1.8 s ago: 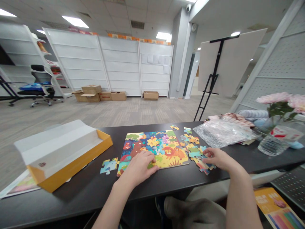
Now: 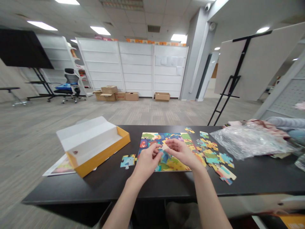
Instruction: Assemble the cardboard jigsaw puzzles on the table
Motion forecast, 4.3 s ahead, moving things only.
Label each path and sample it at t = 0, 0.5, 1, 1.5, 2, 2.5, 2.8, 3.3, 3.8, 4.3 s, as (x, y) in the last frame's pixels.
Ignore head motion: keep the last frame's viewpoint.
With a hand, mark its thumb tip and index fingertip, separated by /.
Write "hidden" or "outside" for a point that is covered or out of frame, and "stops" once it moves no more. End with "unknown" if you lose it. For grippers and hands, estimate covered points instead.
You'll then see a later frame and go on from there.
blue and cream edge puzzle piece: (163, 153) (155, 139) (138, 131) (154, 148) (152, 150) stops
light blue puzzle piece with yellow tab: (128, 162) (128, 162) (128, 162) (128, 162) (128, 162) (128, 162) (128, 162) (128, 162) (128, 163) (122, 157)
left hand: (163, 154)/(164, 149) (153, 139)/(149, 140) (135, 133)/(132, 133) (150, 147)/(149, 145) (145, 151)/(149, 148) (148, 150)/(152, 148) (148, 173)/(149, 155) (143, 163)/(144, 151) (124, 168)/(127, 157) (123, 161)/(124, 154)
right hand: (165, 150)/(164, 145) (195, 138)/(196, 139) (196, 140)/(196, 141) (182, 144)/(180, 145) (167, 135)/(166, 135) (166, 147)/(168, 141) (166, 147)/(167, 140) (166, 147)/(167, 140) (166, 145)/(167, 140) (157, 156)/(155, 147)

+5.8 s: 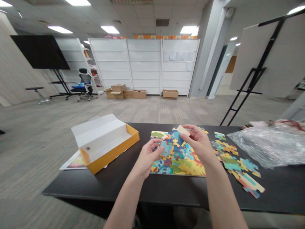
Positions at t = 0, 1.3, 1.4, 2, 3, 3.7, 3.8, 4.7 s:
blue and cream edge puzzle piece: (180, 134) (161, 138) (158, 137) (160, 139) stops
light blue puzzle piece with yellow tab: (166, 149) (172, 151) (172, 152) (170, 151) (174, 148) (175, 146) (175, 146) (167, 156)
left hand: (167, 147)/(163, 144) (162, 140)/(157, 141) (160, 138)/(154, 139) (162, 140)/(155, 140) (160, 140)/(154, 140) (163, 141)/(157, 141) stops
right hand: (180, 135)/(181, 129) (174, 151)/(176, 147) (174, 152)/(177, 147) (172, 149)/(174, 145) (174, 143)/(175, 143) (176, 141)/(177, 140) (176, 141)/(177, 139) (169, 151)/(170, 147)

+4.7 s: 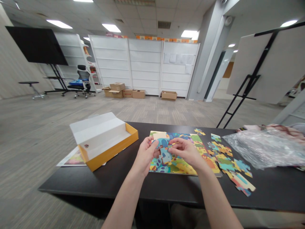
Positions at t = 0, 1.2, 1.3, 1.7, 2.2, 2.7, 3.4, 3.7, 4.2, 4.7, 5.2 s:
blue and cream edge puzzle piece: (161, 139) (156, 140) (156, 140) (154, 138) (157, 140) (159, 140) (156, 140) (141, 144) (137, 150) stops
light blue puzzle piece with yellow tab: (166, 155) (192, 146) (190, 151) (188, 165) stops
yellow and orange puzzle piece: hidden (177, 142) (177, 142) (177, 142) (176, 142) (174, 143) (165, 150) stops
left hand: (162, 139)/(157, 139) (155, 137)/(151, 139) (154, 136)/(152, 139) (156, 140)/(148, 135) (159, 146)/(152, 136) (161, 147)/(153, 136) (156, 145)/(150, 137) (141, 146)/(137, 139) (135, 154)/(132, 151) (137, 147)/(136, 143) (153, 145)/(152, 142)
right hand: (168, 150)/(169, 146) (192, 139)/(191, 138) (188, 145)/(187, 144) (185, 158)/(188, 157) (181, 143)/(182, 143) (173, 144)/(177, 142) (168, 149)/(167, 145) (204, 136)/(203, 137) (211, 135)/(217, 136) (213, 139)/(217, 139) (211, 139)/(216, 133)

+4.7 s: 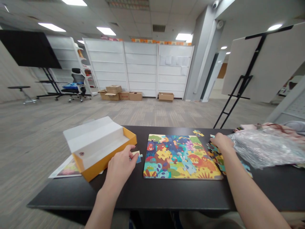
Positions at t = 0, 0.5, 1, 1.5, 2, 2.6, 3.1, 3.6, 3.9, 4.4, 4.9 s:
green, blue and cream edge puzzle piece: (213, 137) (213, 138) (198, 132) (186, 136) (181, 140) (181, 139) (191, 129) (184, 139) stops
left hand: (136, 153)/(135, 148) (152, 150)/(151, 147) (153, 151)/(153, 148) (157, 154)/(156, 151) (162, 156)/(162, 155) (163, 157)/(163, 156) (162, 157)/(162, 156) (163, 157)/(162, 156) (163, 158)/(162, 157) (163, 158)/(163, 159) (162, 158)/(161, 156)
right hand: (212, 140)/(215, 139) (210, 140)/(215, 133) (199, 131)/(200, 128) (187, 135)/(189, 133) (182, 138)/(184, 136) (184, 135)/(184, 134) (193, 129)/(194, 129) (190, 133)/(189, 131) (185, 143)/(185, 134) (188, 140)/(184, 134) (190, 141)/(186, 138)

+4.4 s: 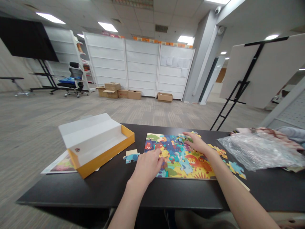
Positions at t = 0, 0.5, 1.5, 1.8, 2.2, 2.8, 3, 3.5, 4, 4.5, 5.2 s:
yellow and dark blue puzzle piece: (196, 134) (196, 134) (196, 134) (195, 134) (198, 137) (201, 137) (199, 134) (173, 147) (169, 147) (169, 146) (171, 154)
left hand: (161, 157)/(160, 158) (159, 157)/(159, 155) (156, 155)/(156, 153) (156, 154)/(157, 152) (155, 154)/(156, 153) (156, 154)/(156, 151) (156, 154)/(157, 150) (162, 157)/(165, 152) (163, 155)/(164, 146) (163, 152)/(163, 147) (156, 155)/(159, 153)
right hand: (185, 141)/(182, 134) (187, 142)/(183, 138) (190, 139)/(186, 136) (200, 139)/(195, 135) (198, 138)/(200, 138) (199, 139)/(206, 137) (199, 134)/(201, 132) (173, 144)/(174, 140) (170, 148)/(168, 142) (172, 146)/(171, 143) (173, 152)/(174, 150)

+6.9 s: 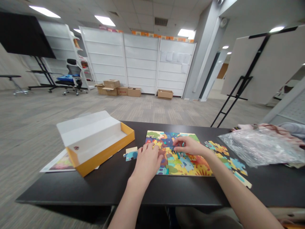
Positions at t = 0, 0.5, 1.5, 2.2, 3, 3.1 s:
pink, teal and cream edge puzzle piece: (242, 180) (242, 180) (250, 187) (193, 153) (158, 157) (158, 155)
left hand: (160, 155)/(159, 150) (170, 158)/(170, 156) (163, 157)/(165, 157) (168, 158)/(169, 153) (161, 145)/(156, 140) (161, 144)/(156, 140)
right hand: (173, 150)/(174, 148) (209, 135)/(209, 136) (239, 185)/(242, 178) (196, 152)/(190, 140) (163, 150)/(159, 148) (162, 148)/(161, 147)

